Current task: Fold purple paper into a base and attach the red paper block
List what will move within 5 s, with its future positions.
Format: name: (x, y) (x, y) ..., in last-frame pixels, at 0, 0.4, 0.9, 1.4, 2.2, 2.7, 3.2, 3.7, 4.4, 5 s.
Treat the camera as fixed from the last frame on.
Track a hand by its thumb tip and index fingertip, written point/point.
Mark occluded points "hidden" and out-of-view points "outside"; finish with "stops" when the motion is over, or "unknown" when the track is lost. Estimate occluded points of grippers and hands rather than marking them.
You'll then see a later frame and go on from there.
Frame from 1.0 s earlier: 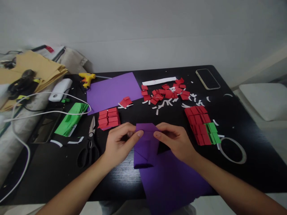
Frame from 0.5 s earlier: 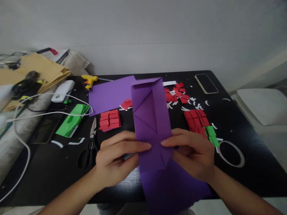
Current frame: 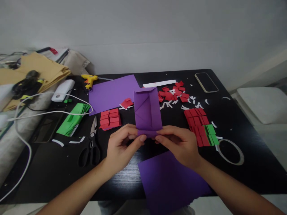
folded purple paper: (148, 112) (147, 114) (146, 112) (145, 122) (150, 154) (151, 153) (151, 150) (152, 150) (153, 151) (153, 144)
left hand: (145, 137)/(142, 139) (146, 130)/(139, 136) (146, 130)/(138, 130) (141, 142)/(146, 134) (147, 136)/(146, 138) (147, 135)/(148, 136) (148, 133)/(149, 134) (145, 131)/(144, 134) (144, 130)/(143, 133) (142, 124)/(141, 129)
right hand: (156, 138)/(156, 135) (152, 134)/(155, 131) (154, 131)/(156, 129) (158, 141)/(157, 137) (154, 134)/(153, 134) (150, 137)/(149, 137) (152, 131)/(151, 133) (153, 129)/(153, 131) (152, 129)/(154, 132) (152, 130)/(151, 125)

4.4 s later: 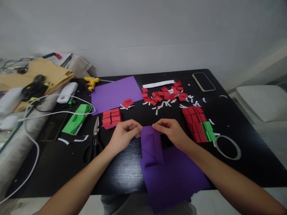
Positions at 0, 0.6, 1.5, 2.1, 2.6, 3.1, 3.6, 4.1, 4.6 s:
folded purple paper: (152, 146) (153, 141) (150, 141) (144, 141) (153, 145) (147, 145) (148, 147) (150, 150) (153, 147)
left hand: (144, 127)/(143, 130) (141, 121)/(140, 126) (149, 130)/(149, 123) (149, 132)/(147, 127) (151, 138)/(151, 135) (143, 134)/(135, 127) (147, 160)/(146, 133) (151, 139)/(143, 138) (139, 138)/(132, 130)
right hand: (151, 126)/(153, 129) (151, 127)/(150, 123) (152, 130)/(153, 122) (147, 131)/(147, 126) (151, 135)/(151, 125) (155, 136)/(151, 123) (153, 148)/(148, 129) (152, 146)/(151, 124) (162, 130)/(157, 125)

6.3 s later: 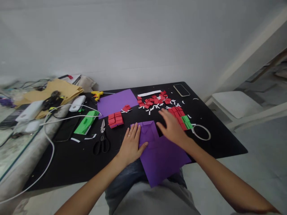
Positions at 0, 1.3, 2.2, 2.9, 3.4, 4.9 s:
black-handled scissors: (102, 137) (102, 137) (119, 132) (121, 135) (133, 124) (128, 120)
roll of white tape: (202, 132) (208, 137) (147, 131) (145, 130) (141, 137) (139, 135)
left hand: (147, 142)/(141, 126) (100, 145)/(95, 148) (120, 147)/(113, 145) (124, 144)/(121, 143) (138, 130)/(131, 130) (138, 131)/(132, 129)
right hand: (158, 123)/(157, 113) (207, 140)/(200, 128) (150, 135)/(143, 124) (144, 141)/(141, 125) (139, 142)/(133, 135) (141, 143)/(141, 147)

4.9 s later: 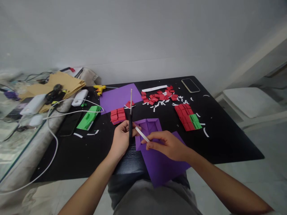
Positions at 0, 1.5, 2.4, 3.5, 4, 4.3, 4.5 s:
black-handled scissors: (131, 118) (128, 140) (127, 137) (119, 136) (121, 138) (123, 138) (123, 139)
roll of white tape: (143, 136) (150, 134) (144, 140) (148, 138) (147, 137) (146, 140) (146, 141)
left hand: (142, 130)/(136, 128) (120, 147)/(118, 144) (119, 145)/(118, 141) (116, 145)/(108, 145) (118, 147)/(110, 147) (121, 148)/(112, 149) (121, 149)/(113, 151)
right hand: (145, 144)/(145, 148) (149, 133)/(146, 123) (144, 152)/(141, 128) (148, 136)/(145, 122) (147, 134)/(145, 117) (145, 137)/(143, 118) (145, 147)/(143, 119)

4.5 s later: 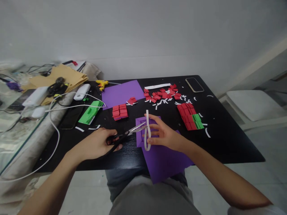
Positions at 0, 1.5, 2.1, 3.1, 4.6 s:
black-handled scissors: (124, 134) (118, 136) (122, 135) (125, 137) (126, 138)
left hand: (122, 145)/(114, 146) (115, 146)/(109, 147) (119, 145)/(110, 146) stops
right hand: (147, 143)/(145, 115) (150, 150)/(146, 121) (150, 157)/(142, 121) (149, 160)/(139, 124) (149, 157)/(139, 124)

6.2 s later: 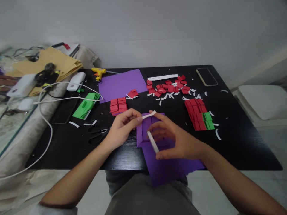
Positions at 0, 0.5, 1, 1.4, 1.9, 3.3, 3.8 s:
roll of white tape: (153, 142) (184, 115) (180, 117) stops
short strip of white tape: (149, 115) (140, 110) (144, 116) (146, 118) stops
left hand: (141, 117)/(139, 121) (135, 110)/(135, 114) (139, 115)/(138, 120) (141, 117)/(140, 121) (141, 118)/(140, 121) (138, 118)/(136, 121) (132, 129)/(140, 120)
right hand: (157, 159)/(150, 113) (166, 119)/(156, 111) (150, 129)/(148, 120) stops

